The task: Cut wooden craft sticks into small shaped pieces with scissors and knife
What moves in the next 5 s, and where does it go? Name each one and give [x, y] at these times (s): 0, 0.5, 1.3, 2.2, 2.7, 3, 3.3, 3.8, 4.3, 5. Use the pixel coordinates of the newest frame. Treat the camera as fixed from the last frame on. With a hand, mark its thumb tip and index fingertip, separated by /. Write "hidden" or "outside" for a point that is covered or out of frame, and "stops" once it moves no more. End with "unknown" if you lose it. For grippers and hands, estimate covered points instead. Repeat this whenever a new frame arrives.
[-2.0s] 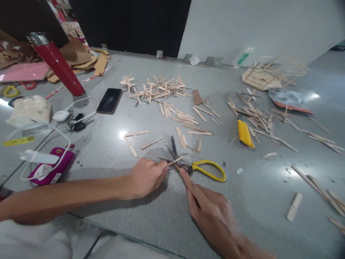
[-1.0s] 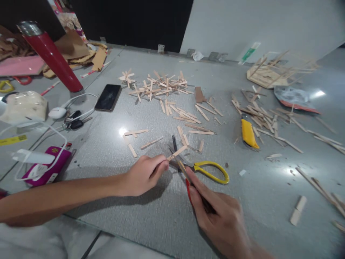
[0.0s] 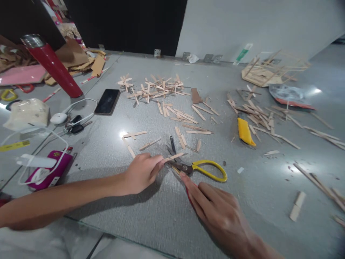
slim gold metal craft knife: [181, 176] [181, 172] [190, 183] [183, 178] [181, 175] [180, 174] [180, 174] [181, 176] [183, 177] [185, 182]
left hand: [163, 162]/[157, 173] [163, 162]/[158, 173] [166, 163]/[165, 173] [163, 162]/[162, 171] stops
right hand: [195, 192]/[182, 175] [192, 186]/[183, 167] [190, 185]/[181, 167] [183, 179]/[173, 164] [181, 177]/[171, 163] [180, 177]/[172, 163] [181, 176]/[171, 162] [180, 178]/[172, 162] [183, 179]/[174, 164] [185, 182]/[177, 166]

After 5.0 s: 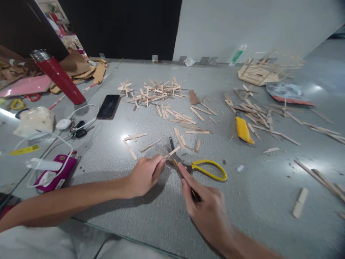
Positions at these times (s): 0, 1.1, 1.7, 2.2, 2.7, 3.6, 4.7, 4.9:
notched wooden craft stick: [172, 153] [172, 155] [172, 153] [172, 152] [177, 155] [180, 169] [184, 176] [184, 174]
slim gold metal craft knife: [185, 181] [181, 174] [179, 174] [179, 172] [209, 167] [239, 207] [224, 202] [219, 197]
left hand: [163, 161]/[161, 171] [164, 162]/[162, 169] [164, 162]/[162, 171] [164, 161]/[162, 170] [167, 162]/[171, 173] [171, 176]/[174, 180] [171, 181]/[179, 181] [171, 177]/[177, 183]
right hand: [185, 181]/[176, 165] [179, 175]/[170, 164] [178, 177]/[171, 163] [178, 175]/[169, 163] [210, 169]/[201, 157] [220, 187]/[207, 174] [195, 180]/[191, 191] [193, 177]/[195, 193]

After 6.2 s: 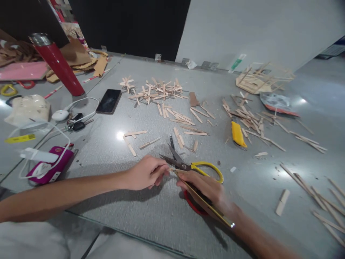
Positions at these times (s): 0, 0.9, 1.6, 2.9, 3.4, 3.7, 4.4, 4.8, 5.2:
notched wooden craft stick: [177, 170] [176, 170] [177, 171] [175, 169] [174, 155] [175, 158] [172, 172] [169, 184] [167, 185]
slim gold metal craft knife: [205, 200] [199, 204] [194, 207] [196, 217] [220, 188] [214, 170] [183, 179] [174, 181] [172, 181]
left hand: [168, 166]/[163, 180] [169, 167]/[163, 182] [170, 168]/[162, 184] [169, 168]/[161, 183] [164, 160]/[165, 171] [166, 163]/[166, 172] [168, 169]/[165, 180] [165, 175]/[157, 184] [164, 175]/[154, 184]
right hand: [182, 187]/[174, 178] [180, 187]/[172, 183] [180, 187]/[172, 186] [180, 188]/[173, 188] [204, 171]/[197, 158] [210, 165]/[208, 155] [191, 182]/[179, 172] [185, 186]/[174, 178] [185, 187]/[172, 179]

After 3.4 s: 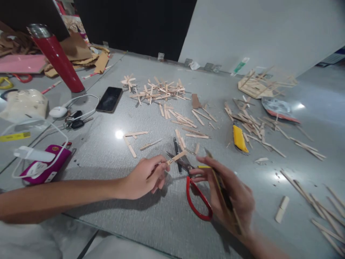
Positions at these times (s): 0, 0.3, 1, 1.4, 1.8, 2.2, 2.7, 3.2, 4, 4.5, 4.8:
notched wooden craft stick: [176, 158] [177, 160] [173, 175] [169, 187] [167, 188] [167, 189] [167, 189] [167, 189] [167, 190] [168, 189] [171, 169]
slim gold metal craft knife: [224, 194] [218, 176] [185, 183] [175, 185] [173, 185] [173, 185] [173, 184] [173, 184] [172, 184] [172, 187] [181, 180]
left hand: [166, 163]/[167, 174] [168, 166]/[167, 175] [169, 171]/[166, 183] [166, 178]/[158, 187] [164, 177]/[155, 187] [164, 178]/[154, 186] [165, 178]/[155, 186] [165, 178]/[155, 186] [163, 178]/[153, 187] [166, 176]/[153, 187] [165, 161]/[159, 173]
right hand: [207, 176]/[200, 162] [213, 170]/[213, 160] [193, 186]/[180, 175] [187, 190]/[175, 181] [186, 191]/[172, 183] [184, 190]/[171, 183] [184, 189]/[172, 183] [184, 190]/[172, 182] [183, 182]/[177, 192] [181, 192]/[172, 184] [195, 169]/[184, 161]

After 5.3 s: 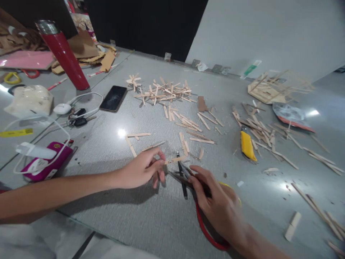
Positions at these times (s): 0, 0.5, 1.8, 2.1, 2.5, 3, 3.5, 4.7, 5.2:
notched wooden craft stick: [176, 160] [172, 170] [170, 176] [170, 175] [171, 175] [183, 177] [172, 174] stops
slim gold metal craft knife: [193, 186] [196, 185] [177, 181] [177, 181] [178, 180] [185, 184] [178, 179] stops
scissors with yellow and red handles: [198, 183] [199, 184] [215, 176] stops
left hand: [167, 161]/[164, 165] [169, 170]/[165, 173] [165, 173]/[157, 185] [166, 173]/[158, 185] [167, 173]/[158, 186] [163, 185]/[174, 178] [167, 172]/[160, 188] [166, 173]/[157, 187] [165, 171]/[157, 185]
right hand: [193, 177]/[187, 170] [190, 182]/[181, 177] [189, 188]/[177, 175] [189, 189]/[177, 176] [190, 188]/[178, 174] [195, 191]/[192, 178] [191, 192]/[179, 175] stops

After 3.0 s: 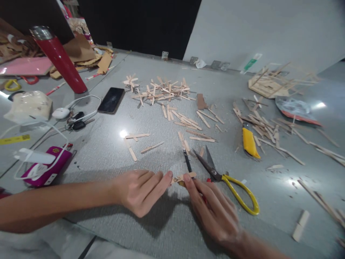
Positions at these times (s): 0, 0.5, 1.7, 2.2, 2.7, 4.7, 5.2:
notched wooden craft stick: [182, 178] [171, 175] [170, 176] [170, 175] [170, 175] [179, 187] [176, 183]
slim gold metal craft knife: [184, 185] [178, 180] [176, 180] [176, 181] [176, 180] [195, 212] [194, 207]
left hand: [162, 186]/[172, 179] [166, 172]/[159, 189] [165, 174]/[156, 189] [165, 172]/[157, 187] [165, 173]/[157, 187] [170, 188]/[176, 189] [165, 177]/[168, 182]
right hand: [196, 192]/[190, 179] [191, 193]/[179, 175] [190, 190]/[176, 176] [190, 191]/[178, 177] [189, 188]/[176, 175] [196, 200]/[186, 187] [197, 198]/[186, 185]

